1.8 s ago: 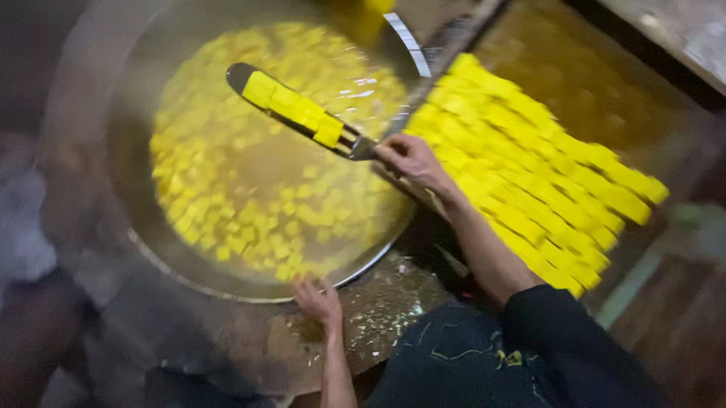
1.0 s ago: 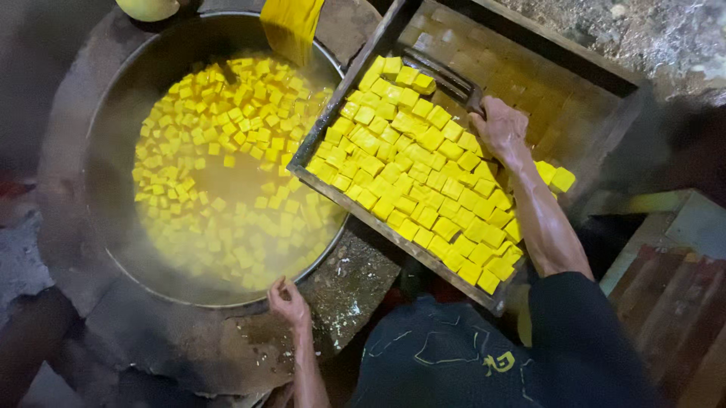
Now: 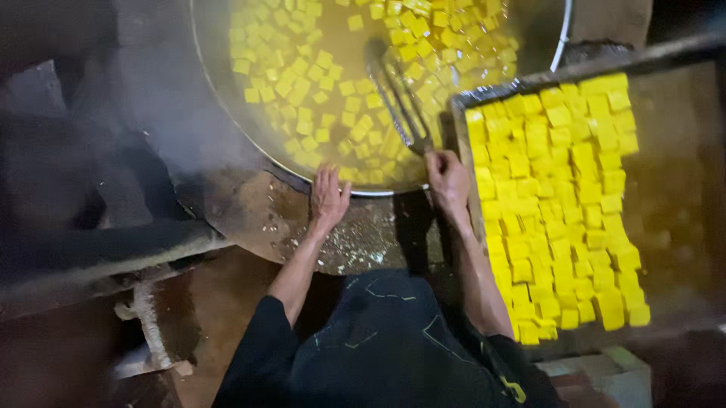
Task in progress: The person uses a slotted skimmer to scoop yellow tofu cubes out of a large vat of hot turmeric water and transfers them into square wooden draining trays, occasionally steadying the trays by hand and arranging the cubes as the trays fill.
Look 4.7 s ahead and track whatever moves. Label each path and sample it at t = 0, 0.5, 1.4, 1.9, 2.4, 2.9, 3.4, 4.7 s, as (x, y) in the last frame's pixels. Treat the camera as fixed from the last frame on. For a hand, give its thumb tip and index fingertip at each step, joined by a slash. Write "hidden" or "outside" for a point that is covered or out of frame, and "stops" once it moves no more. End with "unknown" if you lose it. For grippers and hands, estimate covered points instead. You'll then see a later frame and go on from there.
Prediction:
slotted metal skimmer: (403, 108) (376, 130) (375, 52) outside (640, 228) (623, 233) (654, 274) (371, 130)
row of yellow tofu cubes: hidden hidden (371, 33) outside (653, 206) (616, 220) (616, 217) hidden
left hand: (350, 182)/(337, 163) (362, 198)/(348, 176) (353, 204)/(346, 187) (342, 201)/(324, 178) (489, 215)/(492, 182) (491, 211)/(497, 174) (496, 212)/(500, 177) (348, 190)/(329, 165)
right hand: (429, 155)/(435, 157) (381, 146)/(397, 152) (374, 59)/(381, 80) (427, 71)/(415, 80) (640, 276)/(648, 280) (593, 282)/(607, 288) (622, 323)/(630, 332) (391, 156)/(403, 160)

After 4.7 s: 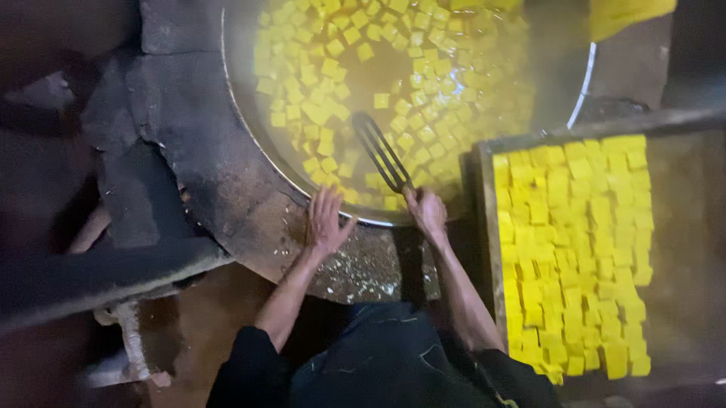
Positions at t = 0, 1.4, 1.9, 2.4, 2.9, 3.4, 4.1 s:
slotted metal skimmer: (386, 159) (374, 22) (571, 206) (643, 359) (698, 406) (690, 391) (436, 151)
row of yellow tofu cubes: hidden outside (581, 174) (661, 343) (649, 348) (649, 348) hidden
left hand: (358, 216)/(340, 189) (354, 229)/(332, 199) (322, 209)/(312, 200) (443, 222)/(446, 208) (633, 303)/(652, 292) (611, 314)/(647, 325) (358, 207)/(347, 186)
right hand: (404, 187)/(414, 190) (381, 70)/(387, 75) (567, 277)/(568, 273) outside outside outside (462, 214)/(457, 218)

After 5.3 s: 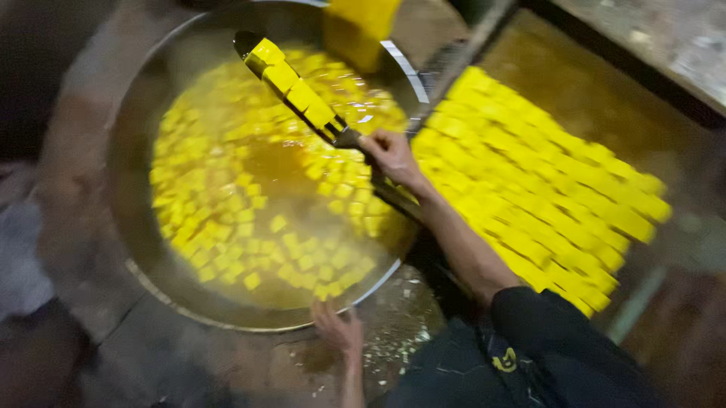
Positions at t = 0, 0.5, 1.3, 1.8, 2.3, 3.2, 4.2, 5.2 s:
slotted metal skimmer: (312, 104) (549, 89) (575, 124) (407, 171) (299, 174) (271, 190) (233, 134) (248, 108)
row of yellow tofu cubes: (293, 87) (537, 72) (513, 99) hidden hidden hidden hidden hidden
row of yellow tofu cubes: hidden hidden hidden hidden hidden (263, 190) (210, 116) (234, 93)
left hand: (350, 302)/(325, 294) (364, 219)/(352, 207) (496, 76)/(495, 61) (235, 287)/(213, 291) (335, 290)/(309, 284) (339, 298)/(321, 292) (344, 302)/(325, 298) (334, 305)/(316, 298)
right hand: (362, 140)/(363, 150) (580, 117)/(587, 125) (598, 165)/(610, 165) (441, 192)/(438, 190) (311, 173)/(330, 173) (296, 204)/(309, 205) (253, 155)/(266, 155) (275, 143)/(280, 151)

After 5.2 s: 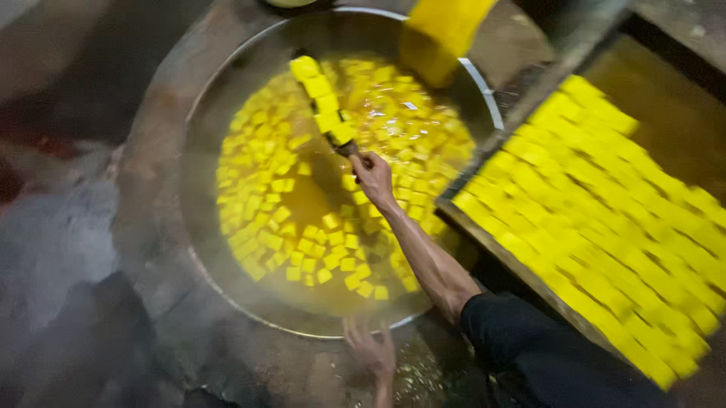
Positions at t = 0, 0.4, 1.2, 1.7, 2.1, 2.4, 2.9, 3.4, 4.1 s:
slotted metal skimmer: (330, 116) (609, 148) (717, 167) (561, 187) (450, 201) (382, 227) (340, 188) (275, 156) (689, 200)
row of yellow tofu cubes: (321, 100) (606, 130) (725, 181) hidden hidden hidden hidden hidden hidden
row of yellow tofu cubes: hidden hidden hidden hidden hidden hidden hidden (260, 146) (684, 181)
left hand: (384, 322)/(366, 312) (363, 319)/(345, 314) (620, 183)/(623, 165) (672, 189)/(668, 175) (404, 284)/(385, 273) (378, 309)/(355, 303) (390, 319)/(366, 311) (389, 321)/(369, 315) (357, 325)/(347, 322)
right hand: (351, 152)/(353, 160) (651, 197)/(650, 194) outside outside (513, 248)/(509, 249) (405, 242)/(419, 250) (345, 195)/(361, 193) (307, 174)/(317, 178) outside

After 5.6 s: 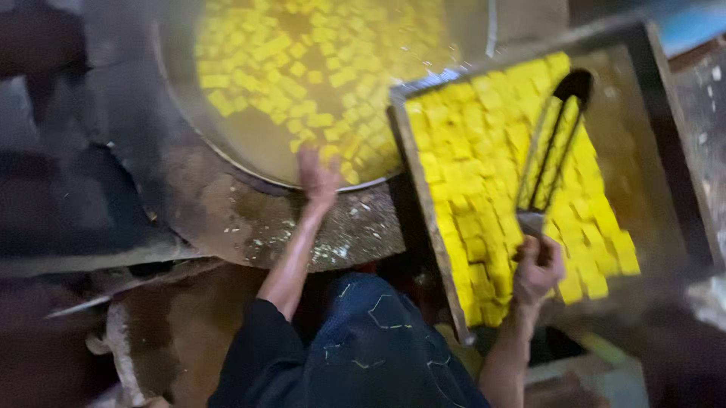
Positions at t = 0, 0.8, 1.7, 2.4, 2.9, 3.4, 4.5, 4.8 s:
slotted metal skimmer: (548, 164) (330, 74) (336, 103) (303, 9) (501, 71) (605, 131) (375, 120) (325, 117)
row of yellow tofu cubes: hidden hidden (337, 101) outside (503, 39) (609, 103) hidden hidden
left hand: (345, 160)/(328, 144) (312, 192)/(298, 178) (311, 194)/(301, 183) (305, 197)/(294, 183) (335, 198)/(331, 182) (444, 212)/(448, 181) (261, 138)/(236, 127) (302, 186)/(279, 164)
right hand: (528, 240)/(531, 240) (334, 91)/(345, 93) (345, 130)/(359, 137) (314, 40)/(318, 54) (505, 143)/(504, 147) (605, 177)/(615, 186) (429, 148)/(431, 149) (339, 133)/(347, 157)

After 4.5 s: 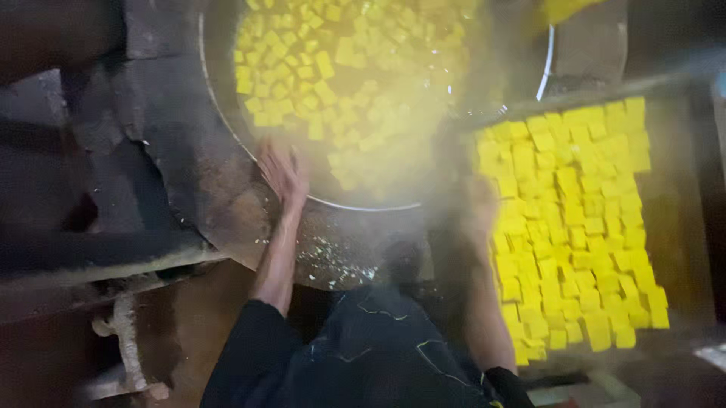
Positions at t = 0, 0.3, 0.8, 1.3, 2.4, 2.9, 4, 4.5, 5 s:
slotted metal skimmer: (413, 142) (362, 133) (325, 70) (336, 112) (645, 235) (673, 261) (367, 122) (331, 68) (381, 109)
row of yellow tofu cubes: hidden hidden (319, 49) (338, 110) (644, 210) (638, 229) hidden hidden hidden
row of yellow tofu cubes: hidden hidden hidden hidden hidden hidden hidden (319, 49) (382, 104)
left hand: (298, 150)/(273, 137) (331, 200)/(310, 175) (337, 215)/(316, 192) (334, 214)/(315, 194) (451, 232)/(456, 205) (463, 232)/(468, 202) (349, 202)/(329, 174) (350, 217)/(334, 190) (348, 215)/(332, 191)
right hand: (470, 182)/(471, 182) (374, 152)/(379, 175) (332, 100)/(341, 97) (336, 125)/(346, 136) (633, 283)/(644, 290) (635, 310)/(652, 306) (380, 143)/(389, 160) (344, 91)/(355, 97) (381, 132)/(388, 147)

